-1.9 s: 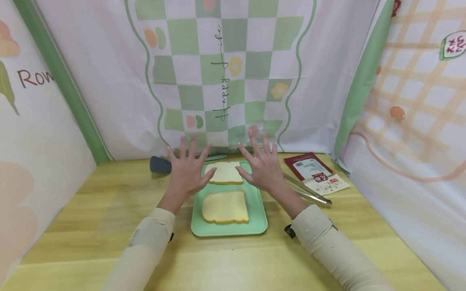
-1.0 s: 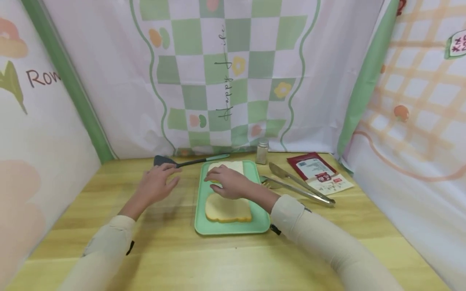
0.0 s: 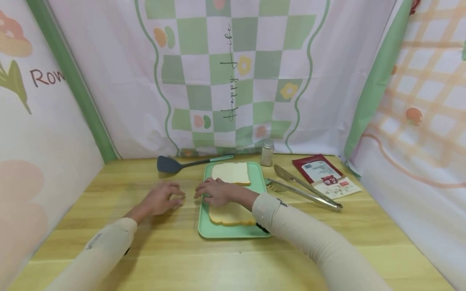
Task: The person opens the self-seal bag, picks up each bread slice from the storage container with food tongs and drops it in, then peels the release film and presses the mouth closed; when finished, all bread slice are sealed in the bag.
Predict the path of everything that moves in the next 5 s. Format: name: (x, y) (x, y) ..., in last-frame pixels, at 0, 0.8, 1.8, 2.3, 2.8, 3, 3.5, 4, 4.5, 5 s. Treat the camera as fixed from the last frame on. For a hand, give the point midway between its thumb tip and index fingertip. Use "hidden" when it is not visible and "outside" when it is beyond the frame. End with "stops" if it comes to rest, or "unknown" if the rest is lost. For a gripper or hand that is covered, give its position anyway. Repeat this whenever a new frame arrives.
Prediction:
left hand: (193, 198) (196, 199) (163, 197) (159, 198) (155, 194) (154, 192) (151, 191) (152, 193) (154, 193) (153, 198)
right hand: (208, 199) (208, 202) (208, 202) (208, 202) (203, 205) (203, 205) (201, 206) (198, 202) stops

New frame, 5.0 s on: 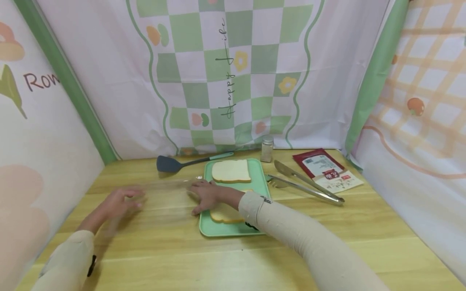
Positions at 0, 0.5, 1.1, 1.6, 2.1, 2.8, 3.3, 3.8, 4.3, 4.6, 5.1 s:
left hand: (153, 199) (149, 206) (150, 206) (146, 201) (146, 199) stops

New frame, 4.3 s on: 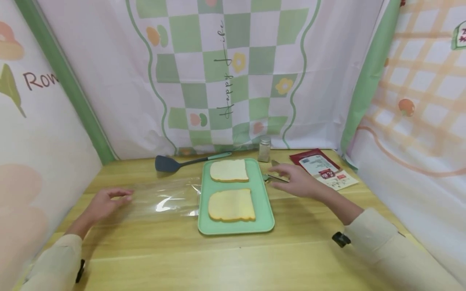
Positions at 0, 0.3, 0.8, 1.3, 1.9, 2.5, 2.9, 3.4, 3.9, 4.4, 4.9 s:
metal food tongs: (300, 183) (300, 183) (300, 183) (300, 183) (300, 178) (295, 180) (292, 193) (293, 199) (291, 202) (287, 201) (285, 204)
yellowish bread slice: (232, 205) (232, 205) (232, 205) (232, 205) (232, 205) (232, 205) (232, 205) (232, 205) (232, 205) (228, 207) (224, 211)
right hand: (280, 177) (294, 177) (302, 179) (302, 184) (303, 180) (302, 185) (298, 193) (295, 195) (293, 197) (289, 196) (287, 199)

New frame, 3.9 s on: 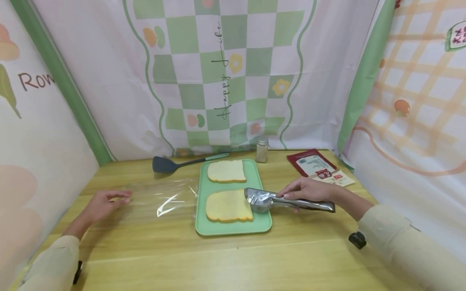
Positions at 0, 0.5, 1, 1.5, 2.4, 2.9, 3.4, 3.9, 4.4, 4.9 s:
metal food tongs: (288, 202) (284, 201) (282, 205) (277, 203) (275, 205) (276, 207) (277, 203) (274, 195) (264, 193) (261, 195)
yellowish bread slice: (229, 206) (224, 207) (221, 212) (222, 209) (222, 208) (222, 208) (222, 203) (217, 191) (208, 187) (207, 190)
right hand: (291, 197) (286, 196) (284, 200) (281, 198) (278, 202) (283, 202) (285, 199) (280, 192) (266, 191) (263, 193)

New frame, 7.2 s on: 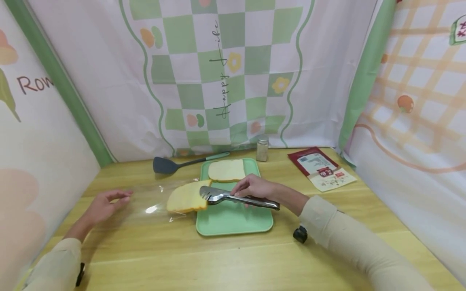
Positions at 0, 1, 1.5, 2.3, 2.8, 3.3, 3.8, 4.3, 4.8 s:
metal food tongs: (239, 199) (221, 202) (214, 202) (205, 203) stops
yellowish bread slice: (189, 197) (170, 201) (164, 202) (157, 204) (155, 205) (155, 206) (155, 206) (157, 207) (160, 208)
right hand: (242, 196) (224, 198) (218, 199) (208, 201) stops

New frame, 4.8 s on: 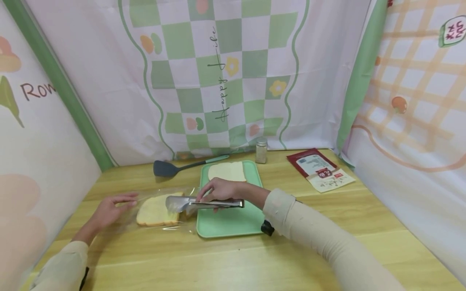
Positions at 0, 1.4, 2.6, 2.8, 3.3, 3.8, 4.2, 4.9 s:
metal food tongs: (205, 204) (265, 190) (277, 176) (275, 175) (268, 175) (266, 175) (268, 177) (264, 179)
right hand: (208, 202) (269, 187) (281, 171) (279, 171) (272, 171) (270, 174) stops

